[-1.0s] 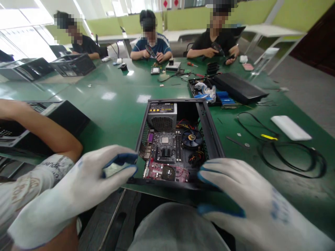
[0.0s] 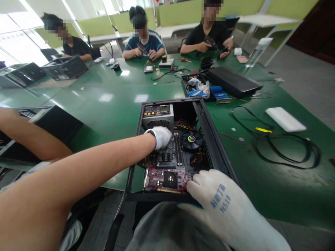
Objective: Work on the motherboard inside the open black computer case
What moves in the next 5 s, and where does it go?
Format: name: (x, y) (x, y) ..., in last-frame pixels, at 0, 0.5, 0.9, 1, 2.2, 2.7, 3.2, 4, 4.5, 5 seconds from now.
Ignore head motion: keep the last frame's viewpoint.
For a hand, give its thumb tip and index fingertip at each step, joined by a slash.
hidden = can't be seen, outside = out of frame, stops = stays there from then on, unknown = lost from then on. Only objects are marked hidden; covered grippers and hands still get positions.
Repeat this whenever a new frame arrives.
open black computer case: (175, 151) (176, 151) (176, 151) (176, 151) (176, 152) (176, 151) (176, 151) (166, 125) (161, 87) (159, 86)
right hand: (184, 202)/(192, 192) (184, 202)/(191, 192) (185, 201)/(191, 191) (185, 200)/(191, 191) (184, 200)/(192, 191) (183, 200)/(192, 190) (184, 201)/(192, 191) (168, 153)/(175, 149) (162, 95)/(165, 89) (162, 93)/(165, 87)

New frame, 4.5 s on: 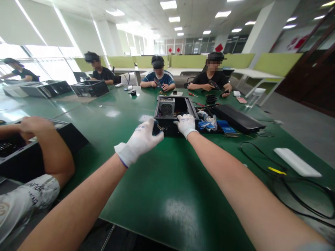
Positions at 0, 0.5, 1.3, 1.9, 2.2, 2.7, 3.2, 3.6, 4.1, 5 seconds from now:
open black computer case: (176, 117) (174, 115) (183, 168) (189, 184) (189, 184) (189, 186) (189, 189) (189, 191) (188, 189) (187, 194)
left hand: (162, 132)/(159, 127) (158, 135)/(156, 131) (173, 161)/(173, 153) (169, 176)/(172, 169) (170, 174)/(174, 167) (170, 174)/(173, 167) (170, 174)/(173, 168) (169, 174)/(173, 166) stops
right hand: (176, 124)/(179, 119) (176, 122)/(179, 117) (191, 216)/(193, 208) (200, 250)/(203, 240) (201, 249)/(202, 238) (199, 249)/(203, 239) (198, 250)/(205, 244) (197, 246)/(203, 240) (198, 247)/(204, 241) (195, 247)/(203, 238)

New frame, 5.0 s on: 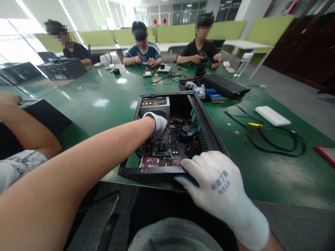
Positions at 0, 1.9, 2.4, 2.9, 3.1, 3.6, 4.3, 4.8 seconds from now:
open black computer case: (172, 139) (174, 166) (174, 162) (175, 154) (175, 152) (173, 142) (172, 131) (175, 130)
left hand: (159, 139)/(162, 131) (158, 150)/(161, 139) (160, 150)/(162, 139) (159, 151)/(163, 141) (159, 151)/(163, 140) (158, 143)/(161, 133) (158, 135)/(160, 129) (159, 136)/(160, 129)
right hand: (179, 175)/(186, 168) (181, 208)/(190, 193) (182, 205)/(189, 194) (184, 205)/(190, 196) (184, 206)/(190, 197) (182, 183)/(189, 179) (180, 168)/(186, 165) (181, 170)/(188, 167)

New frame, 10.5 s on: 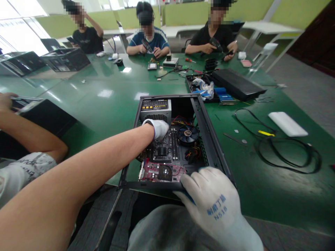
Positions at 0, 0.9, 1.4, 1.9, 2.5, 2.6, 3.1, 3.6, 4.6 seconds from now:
open black computer case: (173, 144) (173, 144) (173, 144) (173, 144) (174, 144) (173, 144) (173, 144) (170, 119) (168, 106)
small square CPU chip: hidden hidden hidden hidden hidden hidden hidden (164, 96) (152, 92)
right hand: (180, 188)/(184, 183) (180, 189)/(185, 184) (179, 188)/(185, 184) (179, 188)/(185, 184) (180, 188)/(185, 185) (180, 188)/(185, 185) (180, 188)/(185, 184) (174, 140)/(182, 135) (171, 119)/(175, 111)

